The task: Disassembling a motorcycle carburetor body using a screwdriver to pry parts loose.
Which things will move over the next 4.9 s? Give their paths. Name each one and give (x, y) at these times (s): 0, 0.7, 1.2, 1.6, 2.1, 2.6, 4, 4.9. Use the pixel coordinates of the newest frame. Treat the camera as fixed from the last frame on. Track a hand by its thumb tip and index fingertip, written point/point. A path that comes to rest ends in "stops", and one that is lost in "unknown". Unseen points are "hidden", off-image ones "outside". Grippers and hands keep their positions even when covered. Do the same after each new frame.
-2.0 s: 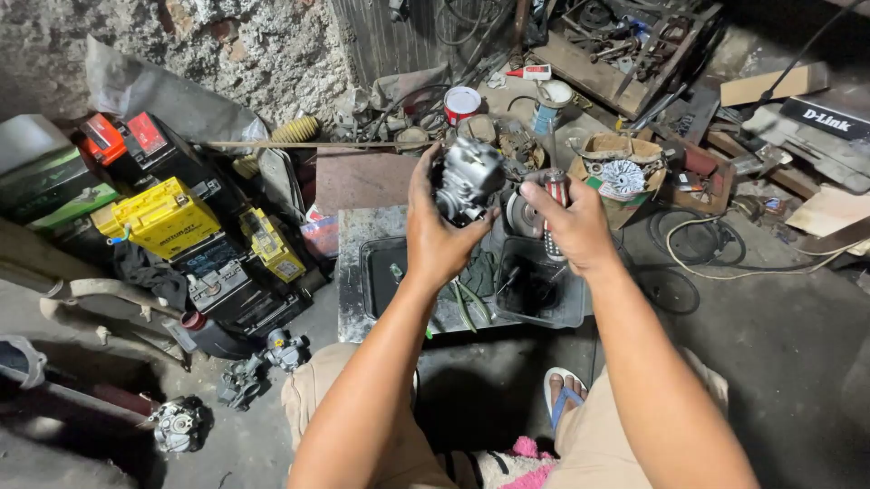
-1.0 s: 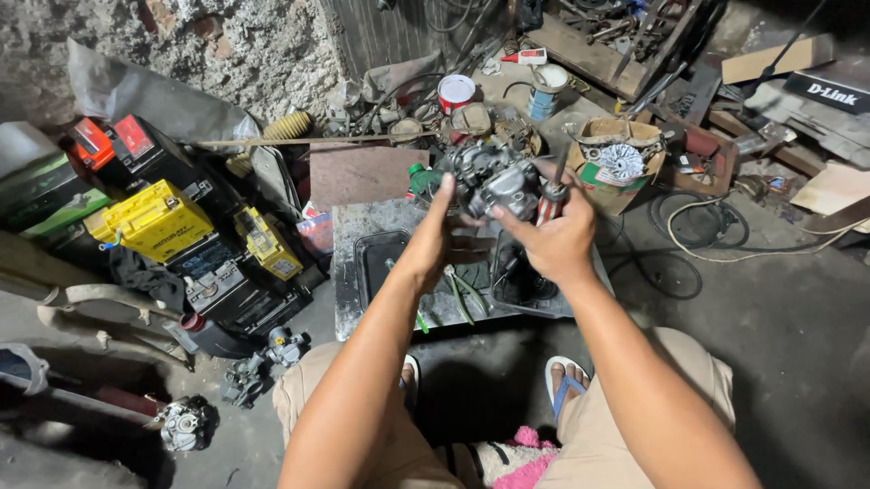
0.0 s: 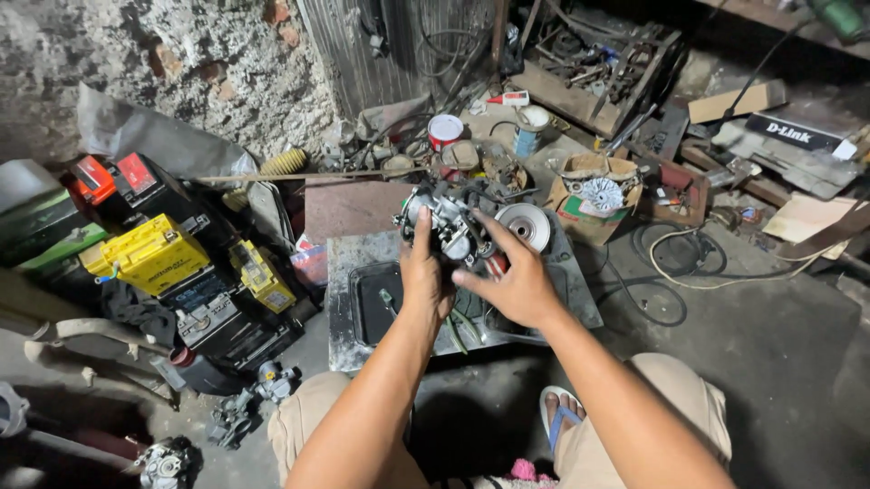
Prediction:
silver metal motorcycle carburetor: (444, 225) (397, 215) (402, 215) (407, 209) (414, 205) (409, 217) (422, 201) (410, 213)
screwdriver with stars-and-stripes handle: (496, 262) (469, 276) (464, 279) (475, 294) (476, 297) (468, 287) (475, 306) (480, 271)
left hand: (428, 206)/(406, 228) (375, 200)/(398, 199) (375, 198)/(414, 198) (385, 202)/(414, 199) (394, 207)/(420, 205) (394, 196)/(423, 206) (398, 202)/(432, 204) (418, 218)/(397, 221)
right hand: (455, 277)/(472, 213) (458, 287)/(449, 255) (466, 284)/(453, 255) (480, 280)/(457, 258) (483, 278)/(457, 257) (469, 277)/(452, 255) (482, 280)/(447, 277) (477, 287)/(478, 258)

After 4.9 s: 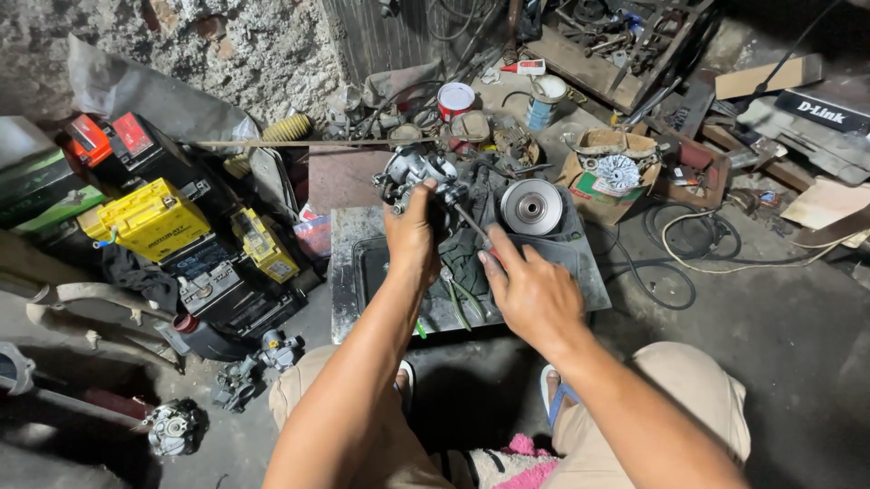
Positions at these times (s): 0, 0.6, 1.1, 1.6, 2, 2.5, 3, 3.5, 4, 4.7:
silver metal motorcycle carburetor: (420, 182) (412, 193) (419, 192) (414, 193) (420, 198) (415, 195) (415, 198) (419, 199) stops
screwdriver with stars-and-stripes handle: (492, 246) (493, 250) (500, 244) (508, 237) (518, 232) (516, 229) (510, 241) (522, 228) (521, 225) (520, 221)
left hand: (428, 188)/(405, 191) (421, 194)/(394, 208) (417, 180)/(392, 215) (418, 184)/(402, 198) (416, 184)/(408, 199) (415, 184)/(404, 206) (412, 199)/(408, 204) (421, 182)/(412, 198) (414, 192)/(410, 207) (414, 184)/(409, 202)
right hand: (488, 263)/(490, 232) (498, 256)/(484, 234) (517, 261)/(511, 228) (526, 236)/(523, 235) (551, 223)/(534, 232) (541, 235)/(531, 227) (512, 261)/(505, 224) (555, 230)/(564, 209) (568, 223)/(554, 215) (545, 232)/(562, 207)

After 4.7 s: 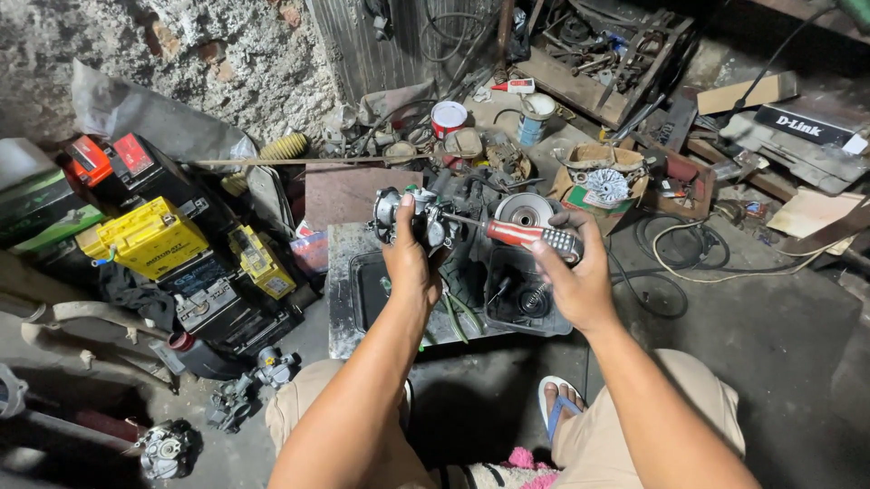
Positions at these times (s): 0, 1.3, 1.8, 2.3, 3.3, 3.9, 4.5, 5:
right hand: (536, 244)/(552, 219) (536, 242)/(546, 225) (529, 252)/(544, 226) (532, 247)/(553, 224) (543, 243)/(548, 227) (553, 235)/(542, 233) (534, 246)/(550, 224) (533, 251)/(551, 226)

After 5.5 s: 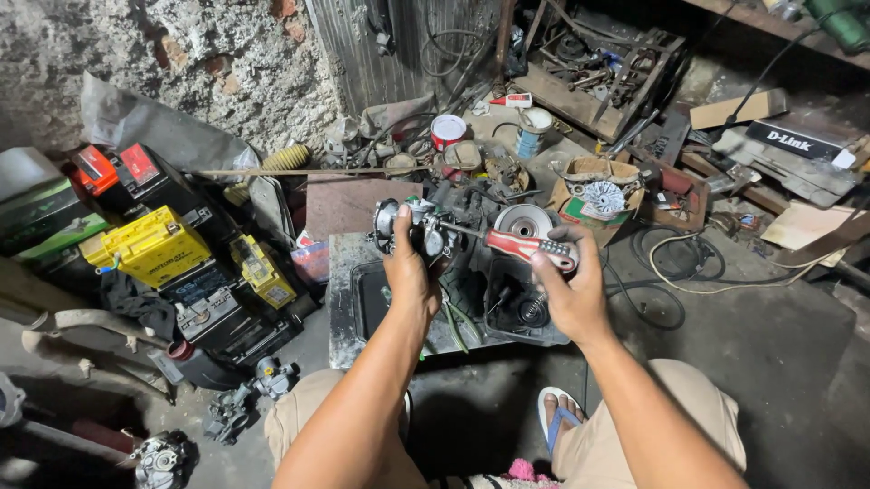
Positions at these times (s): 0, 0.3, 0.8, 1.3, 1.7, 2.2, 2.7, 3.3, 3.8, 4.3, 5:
right hand: (535, 254)/(551, 235) (543, 247)/(550, 234) (543, 251)/(550, 234) (545, 253)/(546, 239) (534, 261)/(554, 233) (554, 248)/(541, 240) (539, 256)/(548, 237) (551, 248)/(547, 237) (541, 255)/(547, 238) stops

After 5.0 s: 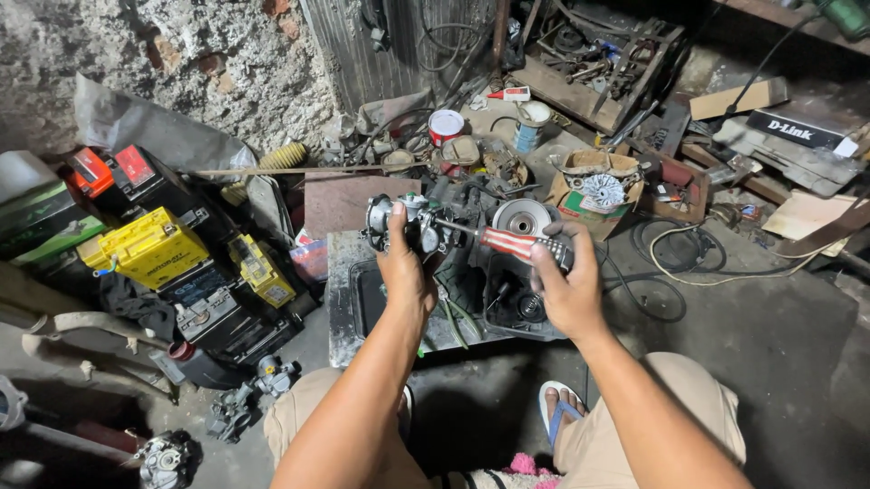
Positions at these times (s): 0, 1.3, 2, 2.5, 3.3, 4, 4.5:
right hand: (536, 248)/(544, 233) (522, 260)/(547, 228) (548, 244)/(537, 237) (547, 245)/(536, 237) (548, 242)/(539, 236) (546, 238)/(542, 227) (532, 245)/(545, 223)

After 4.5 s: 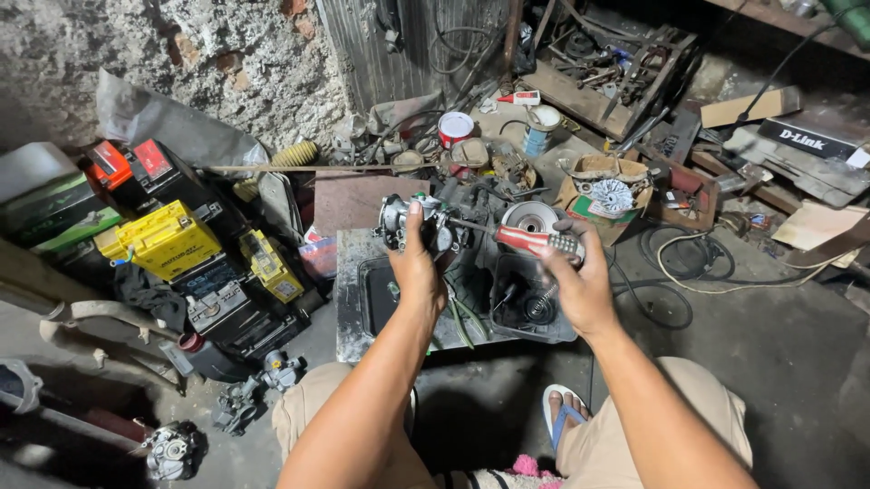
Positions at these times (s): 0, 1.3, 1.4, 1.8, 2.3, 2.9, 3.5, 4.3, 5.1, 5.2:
right hand: (542, 245)/(555, 224) (551, 245)/(551, 233) (546, 248)/(555, 229) (558, 238)/(554, 226) (561, 241)/(551, 235) (558, 241)/(550, 233) (555, 241)/(549, 233) (552, 245)/(554, 233) (543, 247)/(552, 231) (570, 235)/(550, 235)

